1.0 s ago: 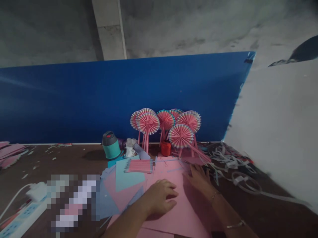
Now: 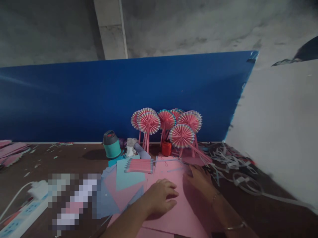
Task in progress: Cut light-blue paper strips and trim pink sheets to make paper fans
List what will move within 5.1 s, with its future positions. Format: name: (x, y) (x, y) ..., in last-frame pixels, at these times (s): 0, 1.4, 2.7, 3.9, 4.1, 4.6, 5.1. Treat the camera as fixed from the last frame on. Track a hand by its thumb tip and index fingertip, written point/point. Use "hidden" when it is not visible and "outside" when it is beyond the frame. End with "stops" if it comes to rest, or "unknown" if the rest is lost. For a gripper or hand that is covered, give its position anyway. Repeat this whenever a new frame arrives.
white tape roll: (248, 184) (248, 184) (200, 157) (168, 166) (173, 165) (183, 162) (180, 164)
white tape strip: hidden hidden hidden hidden (162, 167) (157, 160) (154, 161)
left hand: (176, 205)/(180, 198) (174, 203)/(180, 198) (174, 202)/(180, 199) (164, 169)/(162, 175) (156, 165)/(156, 170) (134, 158)/(127, 151) (131, 155)/(130, 156)
right hand: (188, 173)/(188, 167) (193, 169)/(188, 170) (204, 153)/(205, 159) (168, 175)/(168, 176) (171, 172)/(173, 174) (180, 166)/(180, 167) (177, 167)/(179, 169)

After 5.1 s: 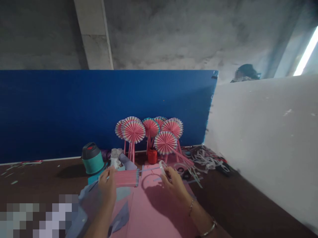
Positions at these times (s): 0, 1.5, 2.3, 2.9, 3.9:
white tape roll: (164, 171) (172, 175) (177, 181) (174, 183) (181, 183)
white tape strip: (139, 171) (151, 175) (152, 185) (153, 190) (156, 192)
left hand: (115, 167)/(114, 168) (138, 170)/(136, 167) (135, 183)/(135, 178) (130, 188)/(133, 180) (131, 189)/(135, 183)
right hand: (162, 174)/(164, 177) (166, 171)/(165, 180) (177, 184)/(173, 186) (177, 187)/(174, 190) (183, 191)/(183, 197)

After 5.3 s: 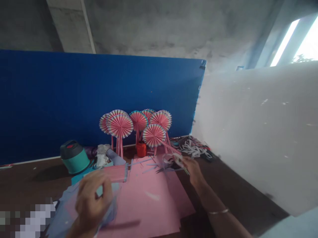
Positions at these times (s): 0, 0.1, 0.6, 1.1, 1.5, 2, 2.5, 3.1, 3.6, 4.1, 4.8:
white tape roll: (181, 163) (181, 161) (189, 166) stops
white tape strip: hidden hidden (145, 168) (143, 171) (146, 176) (142, 181) (142, 185) stops
left hand: (108, 175)/(114, 176) (110, 170)/(114, 168) (127, 160)/(135, 151) (121, 167)/(123, 160) (124, 177)/(125, 172) (119, 181)/(122, 175) (118, 185)/(122, 179) stops
right hand: (178, 159)/(177, 163) (181, 161)/(179, 161) (161, 183)/(153, 169) (161, 176)/(158, 170) (164, 175)/(161, 173) (162, 178)/(157, 173) (164, 183)/(159, 171) stops

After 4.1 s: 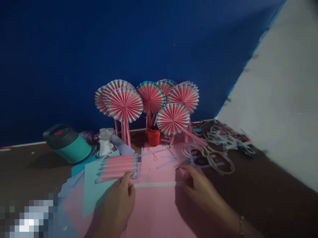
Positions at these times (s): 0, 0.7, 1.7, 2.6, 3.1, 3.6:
left hand: (127, 186)/(132, 176) (127, 185)/(132, 176) (127, 185)/(133, 176) (128, 187)/(134, 177) (124, 187)/(133, 177) (146, 191)/(148, 188)
right hand: (187, 184)/(179, 169) (188, 185)/(179, 169) (188, 185)/(178, 170) (189, 186)/(183, 170) (191, 183)/(185, 179) (181, 185)/(184, 190)

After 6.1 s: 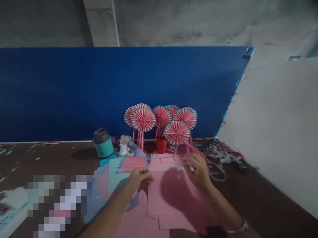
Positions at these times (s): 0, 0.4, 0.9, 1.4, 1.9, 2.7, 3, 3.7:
right hand: (181, 162)/(180, 162) (156, 174)/(155, 178) (156, 174)/(155, 179) (158, 172)/(154, 171) (161, 176)/(158, 178) (157, 174)/(155, 178) stops

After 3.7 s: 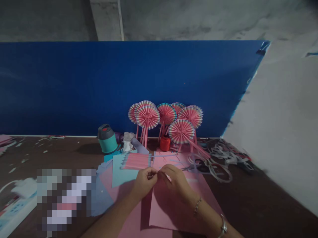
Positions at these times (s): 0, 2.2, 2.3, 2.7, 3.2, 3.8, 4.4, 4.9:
pink paper sheet: (177, 198) (177, 200) (177, 201) (176, 202) (175, 206) stops
light-blue paper strip: hidden (196, 164) (196, 164) (196, 164) (183, 168) (166, 173) (163, 178) (162, 179)
left hand: (158, 177)/(159, 177) (153, 179)/(152, 177) (153, 181)/(153, 177) (150, 182)/(152, 171) (154, 177)/(152, 165) (155, 172)/(155, 177) (151, 177)/(149, 180) (146, 180)/(146, 182)

